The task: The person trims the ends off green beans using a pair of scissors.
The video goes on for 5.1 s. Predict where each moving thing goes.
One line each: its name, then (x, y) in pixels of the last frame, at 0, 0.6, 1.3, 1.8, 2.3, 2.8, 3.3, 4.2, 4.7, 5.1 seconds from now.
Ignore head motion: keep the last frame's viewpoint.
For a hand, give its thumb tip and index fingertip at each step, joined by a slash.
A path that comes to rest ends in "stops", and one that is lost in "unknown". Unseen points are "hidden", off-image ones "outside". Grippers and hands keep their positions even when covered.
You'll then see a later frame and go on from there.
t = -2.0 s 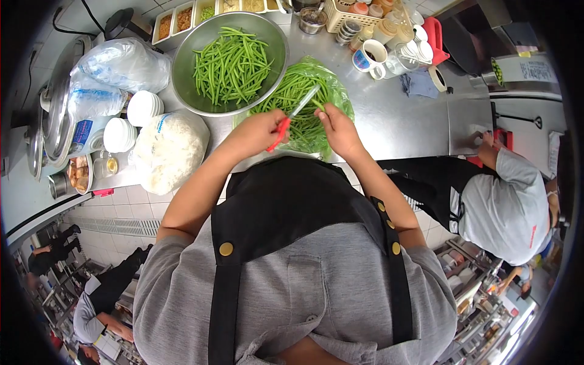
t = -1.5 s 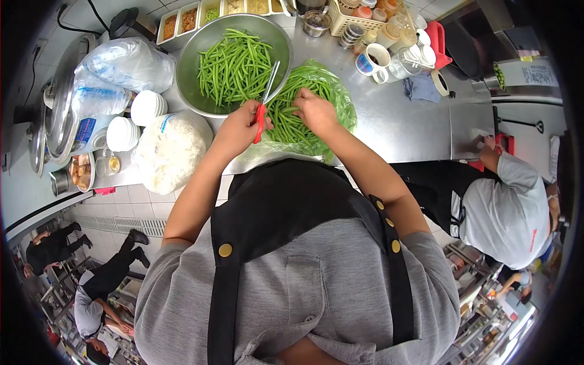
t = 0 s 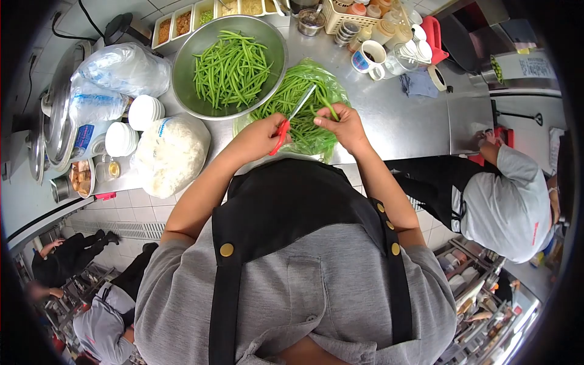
red-handled scissors: (287, 121) (300, 122) (264, 103) (282, 119) (295, 119) (304, 121) (275, 119) (285, 120) (283, 116) (299, 125)
handful of green beans: (330, 109) (337, 108) (308, 103) (333, 94) (334, 103) (339, 112) (326, 96) (329, 104) (337, 100) (348, 108)
left hand: (289, 139)/(286, 132) (304, 143)/(294, 127) (271, 118)/(265, 109) (284, 136)/(275, 122) (296, 137)/(288, 128) (305, 141)/(298, 129) (279, 133)/(276, 127) (282, 141)/(279, 124) (287, 135)/(281, 127) (298, 148)/(291, 129)
right hand: (313, 120)/(318, 115) (332, 99)/(329, 105) (307, 106)/(307, 100) (315, 96)/(315, 90) (317, 111)/(314, 110) (340, 103)/(334, 100) (313, 104)/(314, 99) (311, 114)/(313, 107) (321, 106)/(324, 101) (350, 99)/(346, 102)

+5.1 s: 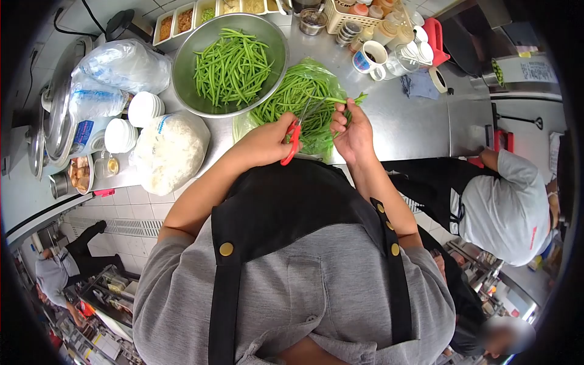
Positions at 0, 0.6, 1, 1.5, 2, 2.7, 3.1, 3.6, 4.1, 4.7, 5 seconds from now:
red-handled scissors: (298, 124) (272, 131) (251, 118) (286, 129) (288, 115) (299, 120) (277, 113) (268, 140) (266, 128) (296, 123) (288, 127)
handful of green beans: (349, 108) (335, 98) (286, 109) (355, 101) (356, 105) (341, 110) (333, 91) hidden hidden hidden hidden
handful of green beans: hidden hidden hidden hidden hidden hidden hidden hidden (305, 98) (317, 120) (336, 107)
left hand: (297, 147)/(291, 128) (272, 145)/(266, 145) (254, 134)/(252, 130) (285, 149)/(279, 135) (289, 133)/(285, 126) (295, 139)/(288, 124) (277, 131)/(275, 127) (265, 152)/(260, 146) (268, 146)/(259, 137) (291, 141)/(286, 129) (292, 142)/(285, 126)
right hand: (350, 99)/(346, 102) (327, 96)/(326, 95) (281, 124)/(287, 117) (350, 94)/(341, 92) (347, 103)/(340, 100) (322, 111)/(319, 113) (322, 85)/(316, 88) (294, 82)/(295, 85) (302, 98)/(304, 98) (316, 125)/(317, 123) (335, 104)/(335, 104)

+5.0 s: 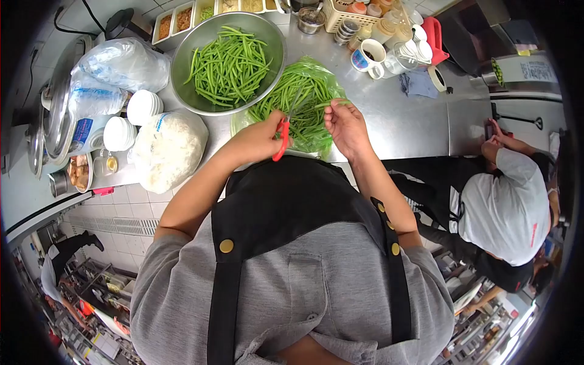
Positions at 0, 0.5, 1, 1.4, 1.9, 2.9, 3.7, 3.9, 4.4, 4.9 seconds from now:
red-handled scissors: (286, 125) (298, 122) (257, 107) (259, 110) (260, 108) (274, 119) (290, 113) (293, 125) (262, 111) (261, 113)
handful of green beans: (334, 104) (323, 108) hidden hidden hidden (339, 92) (340, 103) (339, 107) (320, 98) (318, 99)
left hand: (289, 140)/(282, 123) (295, 139)/(288, 131) (262, 122)/(259, 117) (263, 124)/(259, 118) (264, 127)/(257, 118) (280, 135)/(271, 123) (288, 125)/(279, 116) (286, 134)/(281, 128) (258, 123)/(252, 117) (263, 128)/(250, 120)
right hand: (333, 101)/(332, 102) (327, 105)/(325, 105) (292, 122)/(295, 115) (315, 119)/(321, 114) (312, 115)/(312, 110) (334, 87)/(336, 88) (332, 95)/(333, 104) (332, 97)/(331, 108) (312, 101)/(316, 101) (318, 104)/(321, 99)

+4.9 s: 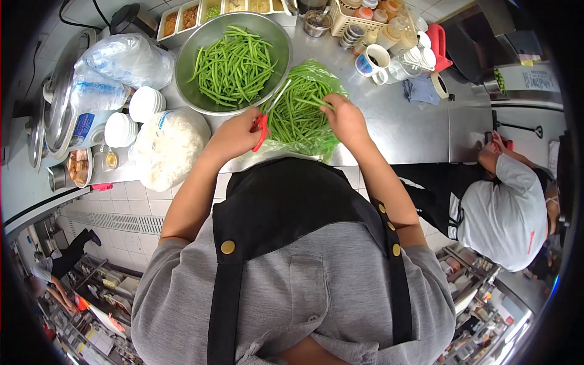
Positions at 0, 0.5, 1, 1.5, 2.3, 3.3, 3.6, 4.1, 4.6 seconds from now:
red-handled scissors: (266, 115) (289, 118) (286, 127) (299, 119) (257, 109) (300, 124) (307, 113) (278, 132) (256, 127)
handful of green beans: (322, 103) (330, 110) (349, 100) (340, 104) (307, 102) (352, 106) (342, 110) (294, 75) hidden
left hand: (267, 130)/(254, 122) (286, 137)/(281, 128) (288, 145)/(280, 128) (298, 139)/(293, 128) (262, 127)/(256, 118) (303, 147)/(291, 128) (308, 134)/(298, 121) (275, 147)/(268, 141) (253, 140)/(246, 138)
right hand: (322, 108)/(326, 103) (328, 114)/(333, 111) (344, 98)/(340, 104) (336, 99)/(331, 104) (295, 109)/(299, 107) (344, 104)/(345, 104) (336, 108)/(337, 114) (298, 55)/(288, 56) (285, 118)/(288, 117)

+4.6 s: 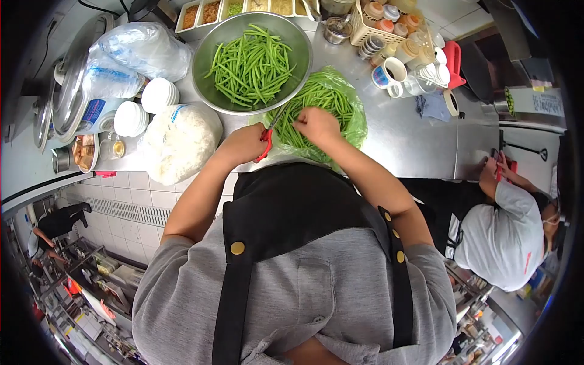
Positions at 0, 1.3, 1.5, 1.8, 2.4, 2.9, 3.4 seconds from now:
red-handled scissors: (270, 130) (304, 121) (309, 128) (314, 141) (311, 135) (287, 125) (290, 143)
a few green beans: hidden (357, 114) (367, 112) (365, 119) (351, 123) (310, 111) (347, 112)
left hand: (266, 142)/(259, 140) (304, 139)/(297, 128) (309, 149)/(301, 135) (311, 160)/(306, 150) (308, 152)/(304, 149) (290, 137)/(286, 139) (287, 160)/(285, 153)
right hand: (299, 123)/(302, 122) (352, 112)/(350, 115) (366, 110)/(362, 110) (364, 113)/(360, 116) (349, 117)/(347, 121) (304, 117)/(308, 111) (336, 113)/(339, 110)

